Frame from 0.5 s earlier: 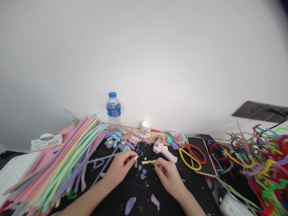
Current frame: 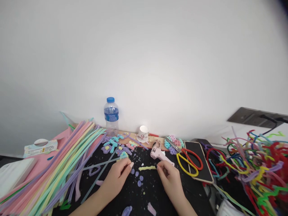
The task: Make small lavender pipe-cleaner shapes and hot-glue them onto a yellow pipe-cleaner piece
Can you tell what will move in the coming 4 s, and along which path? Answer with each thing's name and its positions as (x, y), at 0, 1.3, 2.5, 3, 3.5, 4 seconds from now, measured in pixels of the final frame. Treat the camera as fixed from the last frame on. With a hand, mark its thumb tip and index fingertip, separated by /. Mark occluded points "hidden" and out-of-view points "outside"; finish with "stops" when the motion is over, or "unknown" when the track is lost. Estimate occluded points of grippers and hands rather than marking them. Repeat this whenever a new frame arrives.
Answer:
left hand: (132, 163)/(127, 173) (130, 162)/(121, 172) (131, 158)/(134, 160) (130, 153)/(132, 159) (134, 155)/(136, 155) (136, 154)/(133, 162)
right hand: (159, 166)/(158, 171) (156, 167)/(158, 180) (159, 168)/(158, 180) (162, 166)/(160, 177) (169, 160)/(166, 162) (161, 161)/(162, 149)

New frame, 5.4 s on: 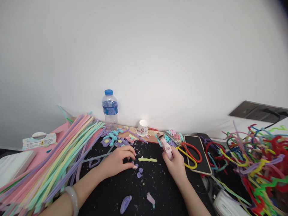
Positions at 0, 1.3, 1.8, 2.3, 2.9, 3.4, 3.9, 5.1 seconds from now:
pink hot glue gun: (165, 145) (165, 146) (165, 146) (165, 152) (163, 154) (163, 154) (163, 154) (163, 147)
short yellow pipe-cleaner piece: (148, 160) (148, 160) (148, 160) (145, 156) (146, 157) (146, 157) (146, 156) (145, 153)
small lavender pipe-cleaner coil: (136, 166) (141, 157) hidden hidden hidden hidden hidden (138, 155)
left hand: (136, 165)/(136, 163) (141, 156)/(143, 156) (140, 158)/(142, 158) (137, 154)/(139, 157) (138, 155)/(140, 158) (137, 155)/(139, 158) (137, 154)/(139, 157) (135, 152)/(136, 152)
right hand: (165, 152)/(163, 148) (164, 152)/(162, 149) (164, 152)/(162, 150) (161, 157)/(164, 164) (160, 161)/(161, 168) (159, 159)/(164, 170) (159, 159)/(165, 171) (166, 154)/(165, 144)

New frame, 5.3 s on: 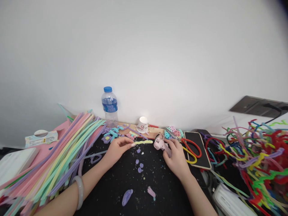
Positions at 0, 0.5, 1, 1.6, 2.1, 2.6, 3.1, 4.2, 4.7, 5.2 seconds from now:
short yellow pipe-cleaner piece: (144, 142) (141, 137) (142, 138) (142, 137) (142, 139) (144, 142) (146, 154) (146, 158) stops
small lavender pipe-cleaner coil: (139, 151) (137, 149) (144, 150) (144, 151) (145, 155) (142, 159) (148, 149) (144, 155) stops
left hand: (134, 144)/(134, 144) (133, 141)/(133, 141) (133, 142)/(133, 142) (133, 142)/(133, 141) (133, 142)/(133, 142) (134, 144)/(135, 144) (137, 151)/(140, 152) (139, 155)/(141, 156) stops
right hand: (167, 150)/(165, 140) (141, 156)/(137, 151) (146, 153)/(147, 152) (148, 152)/(145, 150) (147, 152)/(146, 153) (143, 158)/(142, 157) (152, 149)/(148, 148) (148, 154)/(145, 154) (147, 155)/(144, 155) (148, 150)/(143, 150)

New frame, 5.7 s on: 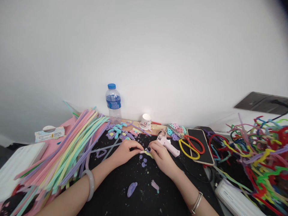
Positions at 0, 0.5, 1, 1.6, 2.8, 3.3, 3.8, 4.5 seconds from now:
short yellow pipe-cleaner piece: (148, 154) (148, 155) (148, 155) (148, 155) (148, 155) (150, 151) (142, 132) (142, 130)
left hand: (143, 150)/(145, 152) (143, 151)/(145, 153) (143, 151)/(145, 153) (143, 151)/(144, 154) (142, 151)/(144, 154) (141, 147)/(143, 149) (133, 135)/(133, 135) (134, 135)/(134, 135)
right hand: (151, 149)/(148, 153) (151, 150)/(148, 154) (151, 150)/(149, 153) (151, 150)/(149, 154) (150, 151)/(148, 154) (157, 143)/(152, 144) (166, 146)/(168, 136) (159, 144)/(158, 143)

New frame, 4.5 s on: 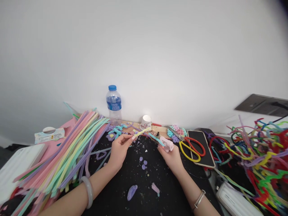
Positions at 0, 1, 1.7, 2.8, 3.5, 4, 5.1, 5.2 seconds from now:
pink hot glue gun: (166, 143) (159, 149) (159, 149) (160, 141) (164, 143) stops
short yellow pipe-cleaner piece: (143, 131) (143, 136) (144, 136) (140, 131) (139, 131) (141, 132) (152, 145) (152, 145)
small lavender pipe-cleaner coil: (145, 163) (145, 163) (145, 163) (145, 163) (145, 163) (146, 157) (148, 150) (148, 150)
left hand: (134, 137)/(134, 137) (136, 140)/(135, 141) (136, 140)/(135, 141) (133, 137)/(132, 138) (134, 137)/(133, 138) (135, 138)/(135, 138) (142, 147)/(143, 149) (142, 147)/(143, 149)
right hand: (159, 146)/(158, 145) (153, 152)/(154, 155) (153, 152)/(155, 155) (163, 147)/(163, 137) (150, 158)/(149, 160) (150, 158)/(146, 157) (149, 151)/(150, 149) (149, 151)/(150, 149)

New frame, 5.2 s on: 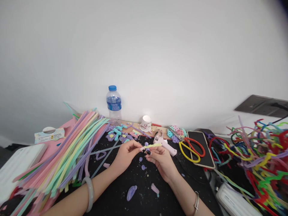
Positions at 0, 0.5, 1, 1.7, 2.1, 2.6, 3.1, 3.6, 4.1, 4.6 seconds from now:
right hand: (149, 152)/(150, 149) (149, 152)/(150, 149) (148, 152)/(149, 148) (147, 151)/(145, 152) (148, 150)/(145, 152) (148, 150)/(146, 154) (148, 150)/(146, 155) (147, 151)/(145, 152) (147, 151)/(145, 154) (147, 151)/(146, 152)

